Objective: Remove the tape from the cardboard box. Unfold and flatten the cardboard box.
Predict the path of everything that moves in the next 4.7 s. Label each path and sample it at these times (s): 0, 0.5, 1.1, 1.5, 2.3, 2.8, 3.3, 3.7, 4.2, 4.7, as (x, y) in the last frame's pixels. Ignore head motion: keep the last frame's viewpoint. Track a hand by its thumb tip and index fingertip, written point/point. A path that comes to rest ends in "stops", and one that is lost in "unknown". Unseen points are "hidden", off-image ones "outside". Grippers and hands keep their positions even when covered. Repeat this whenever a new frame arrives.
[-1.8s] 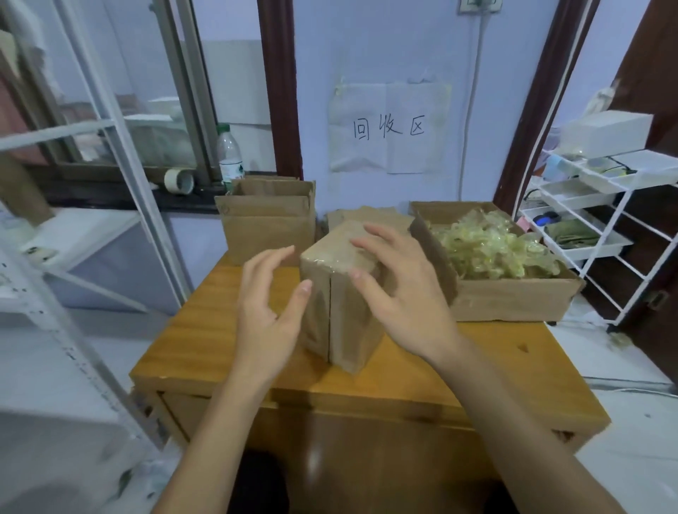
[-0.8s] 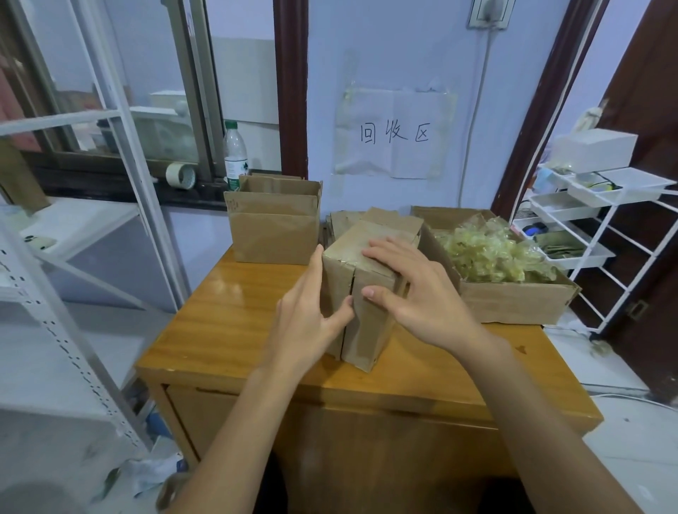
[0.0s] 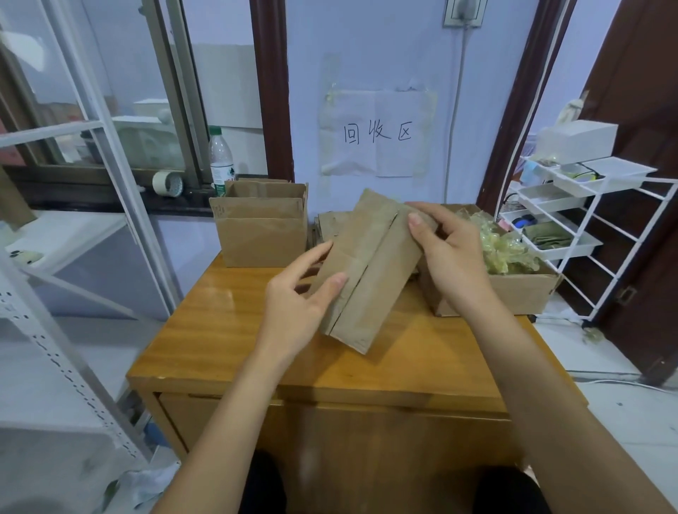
small brown cardboard box: (371, 270) (380, 287) (408, 288) (410, 291) (407, 289) (401, 289) (401, 294) (396, 294) (387, 297) (389, 303)
strip of clear packing tape: (364, 273) (388, 280) (420, 279) (422, 281) (416, 281) (413, 282) (399, 289) (385, 283) (381, 286) (382, 293)
left hand: (342, 275)/(330, 240) (347, 292)/(347, 260) (366, 284)/(375, 264) (372, 284)/(377, 267) (366, 281)/(375, 266) (362, 284)/(372, 268) (358, 284)/(370, 269) (337, 264)/(362, 264) (312, 270)/(344, 268) (308, 276)/(338, 272)
right hand: (413, 218)/(404, 208) (427, 255)/(432, 233) (375, 304)/(380, 294) (389, 296)/(386, 292) (382, 302)/(381, 296) (384, 297)/(382, 303) (395, 304)/(393, 297) (398, 293)/(389, 280) (454, 270)/(451, 251) (466, 272)/(464, 268)

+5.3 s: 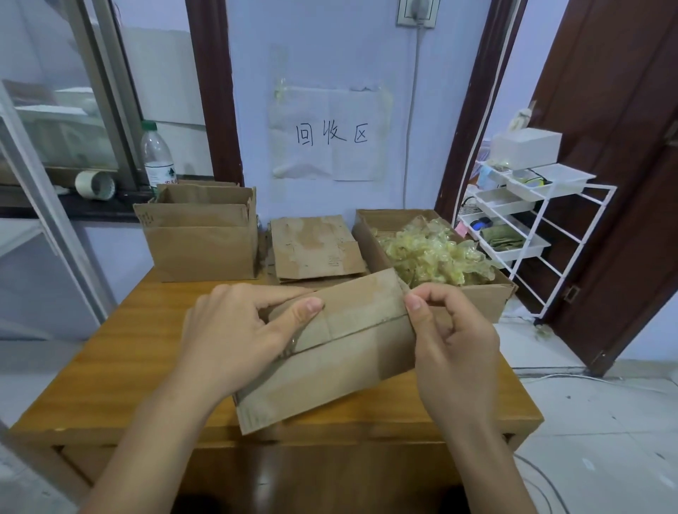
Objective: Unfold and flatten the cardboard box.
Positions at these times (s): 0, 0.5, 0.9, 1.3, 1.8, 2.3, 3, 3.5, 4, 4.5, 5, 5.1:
small brown cardboard box: (334, 348) (336, 359) (345, 364) (342, 365) (328, 360) (326, 351) (327, 348) (328, 344) stops
strip of clear packing tape: (337, 334) (344, 346) (361, 363) (364, 382) (358, 392) (347, 357) (346, 348) (347, 340) (347, 334) (335, 336) (347, 337) (346, 337)
left hand: (321, 300)/(328, 298) (320, 317)/(324, 308) (347, 326)/(338, 319) (342, 344)/(338, 331) (337, 362)/(333, 345) (332, 318)/(323, 312) (331, 308)/(324, 305) (330, 294)/(324, 293) (331, 291)/(323, 290) (333, 285)/(325, 289) stops
right hand: (414, 298)/(406, 301) (412, 298)/(402, 315) (421, 320)/(416, 318) (422, 328)/(411, 340) (421, 346)/(411, 339) (401, 350)/(397, 346) (400, 338)/(392, 343) (373, 333)/(387, 323) (376, 328)/(382, 311) (349, 343)/(345, 339) (371, 339)/(386, 318) (365, 336)/(378, 313)

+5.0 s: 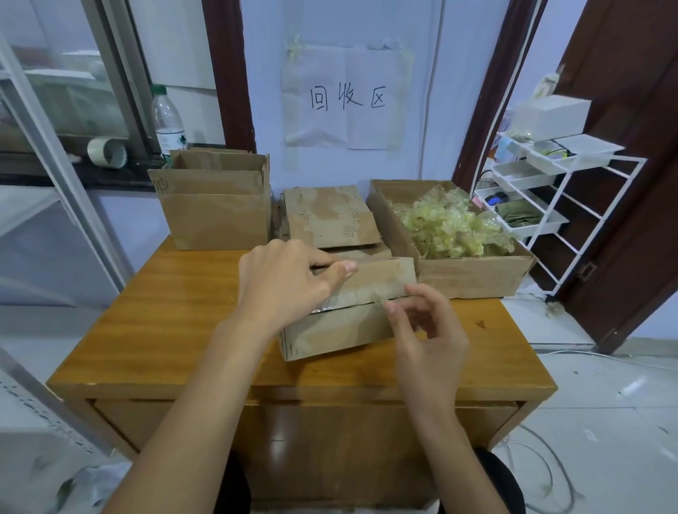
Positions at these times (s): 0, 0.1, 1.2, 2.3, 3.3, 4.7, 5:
strip of clear packing tape: (366, 303) (365, 303) (326, 320) (348, 361) (318, 380) (304, 376) (295, 378)
left hand: (356, 254)/(346, 257) (356, 254)/(346, 257) (351, 254)/(341, 260) (344, 341)/(339, 293) (317, 306)/(330, 292) stops
right hand: (390, 305)/(405, 285) (384, 302)/(397, 280) (315, 339)/(328, 321) (353, 365)/(359, 341) (332, 383)/(332, 366) (301, 378)/(315, 368) (294, 389)/(308, 373)

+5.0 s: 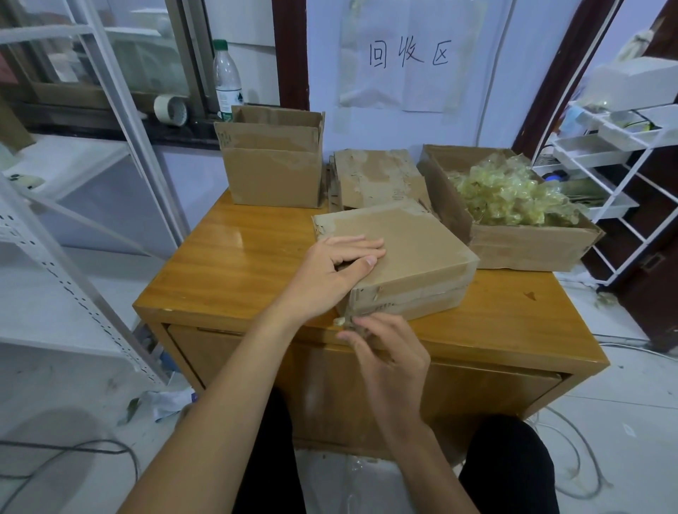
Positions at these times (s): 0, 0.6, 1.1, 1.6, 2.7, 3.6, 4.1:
small brown cardboard box: (396, 261) (396, 263) (395, 263) (395, 263) (388, 257) (379, 261) (391, 257)
strip of clear packing tape: (345, 321) (348, 317) (348, 314) (332, 317) (333, 317) (346, 298) (348, 295)
left hand: (369, 256)/(381, 247) (367, 254)/(381, 246) (369, 250)/(383, 246) (370, 252)/(385, 246) (332, 319)/(343, 299) (340, 305)/(328, 306) (364, 304)/(347, 298)
right hand: (344, 331)/(358, 318) (351, 317)/(365, 310) (350, 315)/(359, 323) (327, 325)/(332, 317) (341, 311)/(347, 304) (400, 237)/(393, 223) (374, 246)/(364, 228)

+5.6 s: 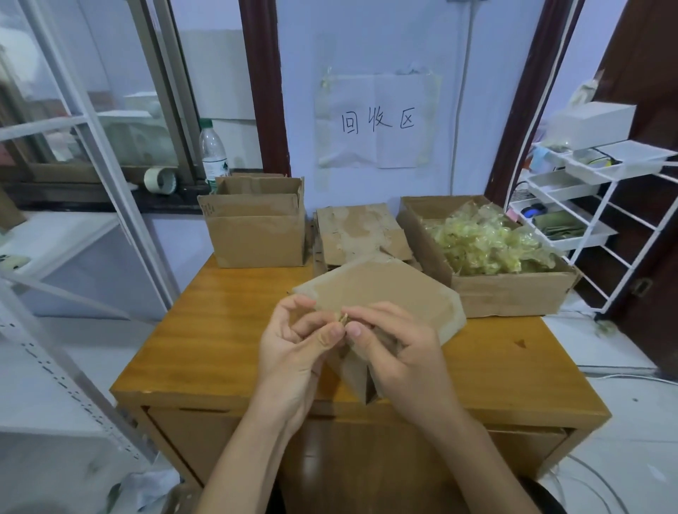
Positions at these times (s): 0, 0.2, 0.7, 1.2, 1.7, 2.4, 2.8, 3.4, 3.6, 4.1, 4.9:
small brown cardboard box: (379, 313) (379, 313) (379, 313) (379, 313) (379, 313) (379, 313) (379, 313) (377, 316) (364, 321) stops
strip of clear packing tape: (344, 319) (356, 324) (441, 301) (499, 244) (472, 239) hidden hidden hidden hidden hidden hidden
left hand: (340, 329)/(323, 302) (365, 327)/(354, 311) (431, 309)/(435, 297) (419, 272)/(420, 257) (368, 275)/(370, 258) (369, 281)/(370, 263) (366, 282)/(367, 263) (403, 355)/(397, 314) (384, 378)/(380, 315) (355, 383)/(358, 313) (361, 360)/(356, 320)
right hand: (354, 323)/(345, 306) (369, 327)/(357, 308) (442, 293)/(441, 282) (502, 247)/(491, 235) (486, 248)/(474, 240) (497, 236)/(499, 198) (523, 230)/(506, 223) (477, 278)/(453, 268) (437, 306)/(432, 284) (398, 360)/(407, 302) (418, 336)/(413, 298)

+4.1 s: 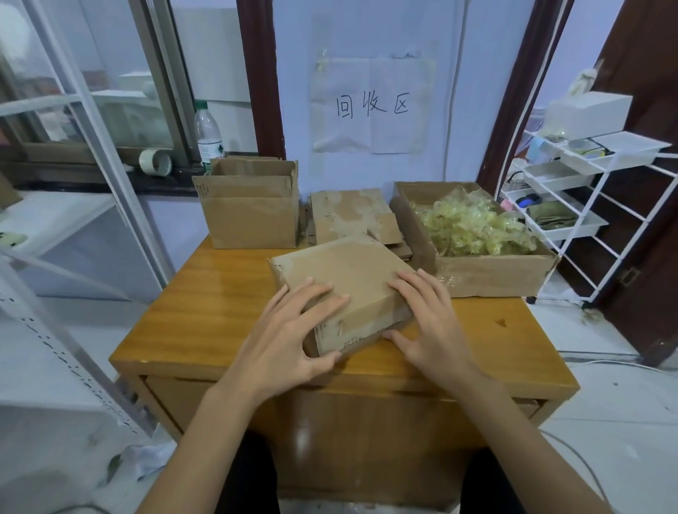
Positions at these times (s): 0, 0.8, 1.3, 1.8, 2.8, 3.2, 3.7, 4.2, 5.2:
small brown cardboard box: (345, 295) (346, 295) (352, 298) (355, 309) (349, 298) (341, 297) (339, 301) (340, 302) (375, 306)
left hand: (340, 354)/(345, 289) (345, 330)/(342, 296) (342, 304)/(337, 285) (334, 301)/(326, 308) (306, 282)/(302, 280) (316, 305)/(297, 276) (316, 317)/(280, 263) (302, 339)/(273, 262) (335, 292)/(309, 283)
right hand: (383, 336)/(393, 281) (399, 311)/(398, 277) (390, 331)/(415, 294) (378, 347)/(418, 292) (409, 307)/(404, 308) (406, 285)/(400, 281) (403, 289)/(402, 280) (406, 289)/(401, 284) (432, 314)/(438, 301)

